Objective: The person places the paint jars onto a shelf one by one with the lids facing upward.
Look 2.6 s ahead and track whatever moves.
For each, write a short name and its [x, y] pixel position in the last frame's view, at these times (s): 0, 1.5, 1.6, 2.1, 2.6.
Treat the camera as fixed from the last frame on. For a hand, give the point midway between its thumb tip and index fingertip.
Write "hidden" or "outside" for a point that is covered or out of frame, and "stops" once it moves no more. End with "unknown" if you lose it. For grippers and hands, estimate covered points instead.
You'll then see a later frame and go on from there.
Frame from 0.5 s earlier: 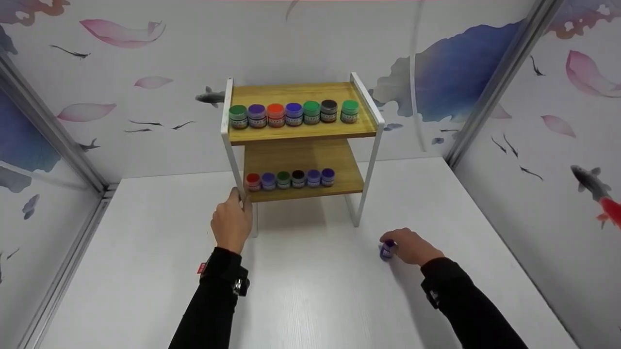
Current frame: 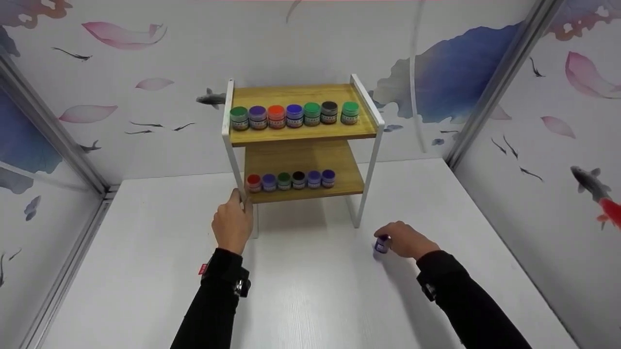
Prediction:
small purple paint jar: [381, 246] [361, 208] [359, 205] [350, 191] [343, 183]
right hand: [384, 240] [361, 207] [359, 203] [352, 187] [351, 180]

